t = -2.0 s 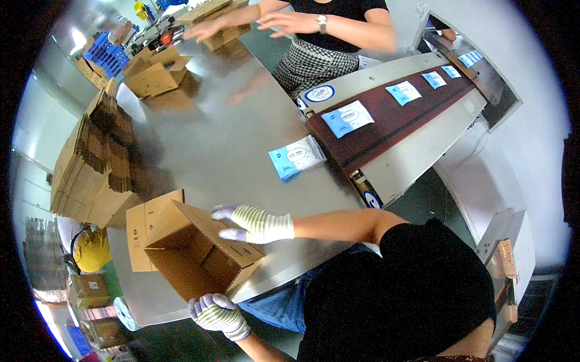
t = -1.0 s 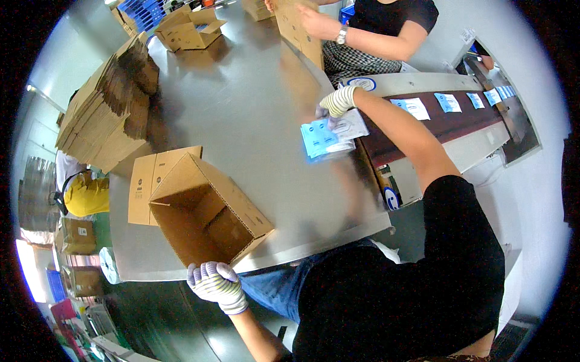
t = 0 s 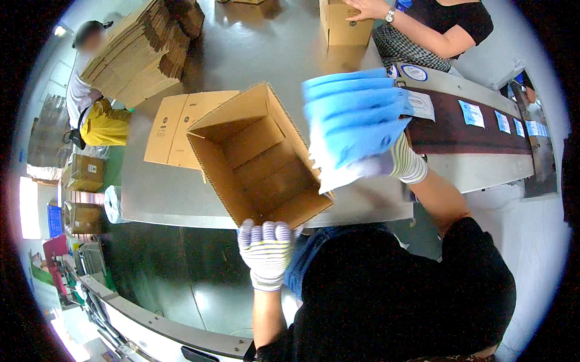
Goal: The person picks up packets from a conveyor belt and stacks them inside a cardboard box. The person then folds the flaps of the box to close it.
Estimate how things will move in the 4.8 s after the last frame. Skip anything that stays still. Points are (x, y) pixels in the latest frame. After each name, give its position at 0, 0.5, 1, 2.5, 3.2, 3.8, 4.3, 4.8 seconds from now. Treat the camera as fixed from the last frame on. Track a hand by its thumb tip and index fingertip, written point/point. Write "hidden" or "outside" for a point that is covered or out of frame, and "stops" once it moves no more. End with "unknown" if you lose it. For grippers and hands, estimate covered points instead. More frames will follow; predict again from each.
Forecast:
stack of blue and white packets: (353, 127) (279, 188) (286, 188) stops
stack of blue and white packets: hidden (374, 115) (374, 115) (353, 155) (352, 111) (269, 164) stops
left hand: (296, 224)/(280, 227) (302, 239)/(298, 236) (297, 224)/(280, 231) (294, 221)/(275, 225) (304, 222)/(287, 226) (309, 226)/(294, 229) (299, 220)/(286, 224) (296, 219)/(286, 222)
right hand: (341, 169)/(328, 136) (291, 211)/(280, 197) (324, 169)/(324, 154) (363, 164)/(357, 136) (340, 144)/(329, 120) (278, 163)/(253, 130) (409, 91)/(409, 74) (399, 95)/(399, 85)

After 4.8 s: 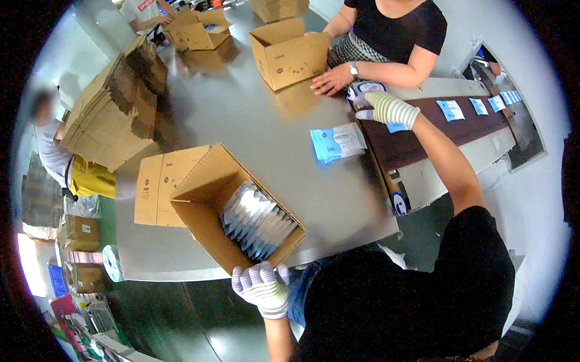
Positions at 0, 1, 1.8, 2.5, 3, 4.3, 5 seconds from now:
open brown cardboard box: (236, 213) (244, 201) (248, 190) (258, 196) (215, 74) (193, 40) (193, 40)
brown cardboard box with panda print: (168, 185) (168, 185) (168, 185) (168, 185) (168, 185) (215, 185) (256, 247)
stack of blue and white packets: (338, 142) (328, 193) (229, 191) (231, 197) hidden hidden hidden
left hand: (280, 261)/(271, 265) (285, 257)/(272, 262) (279, 245)/(269, 253) (288, 257)/(275, 261) (260, 244)/(239, 230) (264, 256)/(249, 247) (169, 305)/(162, 287)
right hand: (361, 118)/(359, 106) (335, 206)/(333, 174) (246, 195)/(234, 186) (295, 270)/(293, 244) (215, 114)/(206, 94) (257, 165)/(253, 159) (336, 213)/(320, 198)

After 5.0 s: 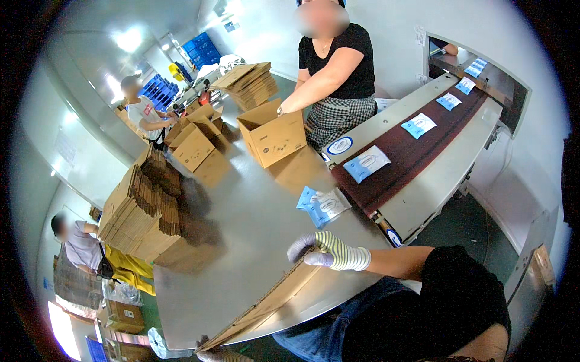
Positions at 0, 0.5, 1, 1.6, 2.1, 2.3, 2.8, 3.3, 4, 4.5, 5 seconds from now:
brown cardboard box with panda print: (265, 303) (266, 310) (266, 305) (257, 303) (239, 316) (217, 285) (245, 290) stops
stack of blue and white packets: hidden hidden hidden hidden hidden hidden (304, 216) (304, 216) (304, 216) (304, 216) (324, 208)
left hand: (203, 350)/(198, 340) (201, 356)/(188, 356) (260, 315)/(251, 303) (215, 313)/(229, 303) (219, 325)/(221, 322) (227, 328)/(213, 326) (253, 333)/(248, 329) (263, 324)/(242, 323) (269, 313)/(262, 325) (268, 313)/(262, 325) (267, 312)/(263, 320)
right hand: (302, 266)/(291, 257) (286, 276)/(276, 267) (270, 276)/(252, 262) (259, 281)/(253, 275) (260, 276)/(248, 256) (247, 274)/(236, 239) (261, 313)/(252, 298) (253, 292)/(256, 279) (251, 277)/(238, 258) (266, 281)/(258, 264) (325, 204)/(320, 193)

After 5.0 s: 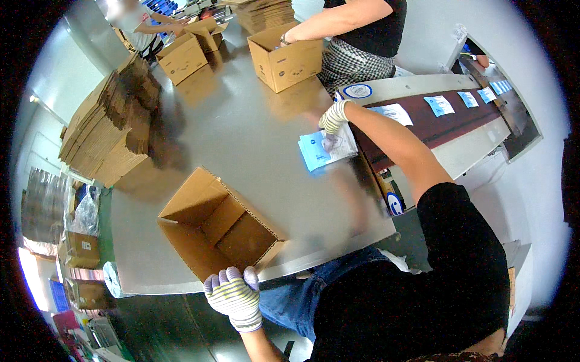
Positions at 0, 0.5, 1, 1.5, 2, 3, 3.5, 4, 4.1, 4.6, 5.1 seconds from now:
brown cardboard box with panda print: (220, 226) (218, 227) (228, 226) (240, 239) (247, 249) (245, 246) (243, 245) (241, 244) (240, 246) (237, 245) (242, 243)
stack of blue and white packets: (327, 148) (316, 209) (284, 186) (271, 259) stops
left hand: (245, 265)/(238, 275) (252, 264)/(241, 279) (282, 269)/(259, 279) (298, 291)/(294, 294) (309, 292)/(294, 295) (307, 294)/(293, 291) (307, 293)/(294, 293) (307, 292)/(295, 291) (303, 290)/(291, 289) (300, 290)/(289, 289) (299, 294)/(286, 291)
right hand: (326, 145)/(321, 133) (322, 185)/(308, 202) (288, 227)/(272, 203) (296, 262)/(291, 252) (280, 246)/(264, 209) (275, 242)/(260, 206) (277, 240)/(261, 205) (274, 240)/(259, 206) (271, 237)/(257, 205) (268, 235)/(254, 203) (269, 224)/(259, 201)

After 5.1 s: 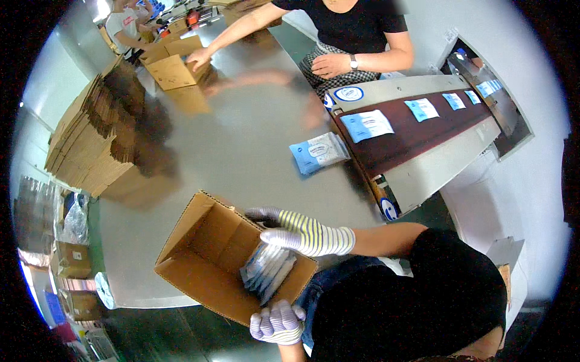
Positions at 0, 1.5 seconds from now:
brown cardboard box with panda print: (234, 259) (221, 254)
stack of blue and white packets: (319, 153) (317, 208)
left hand: (297, 308)/(283, 305) (281, 299)/(272, 300)
right hand: (262, 239)/(250, 214) (322, 196)/(309, 202)

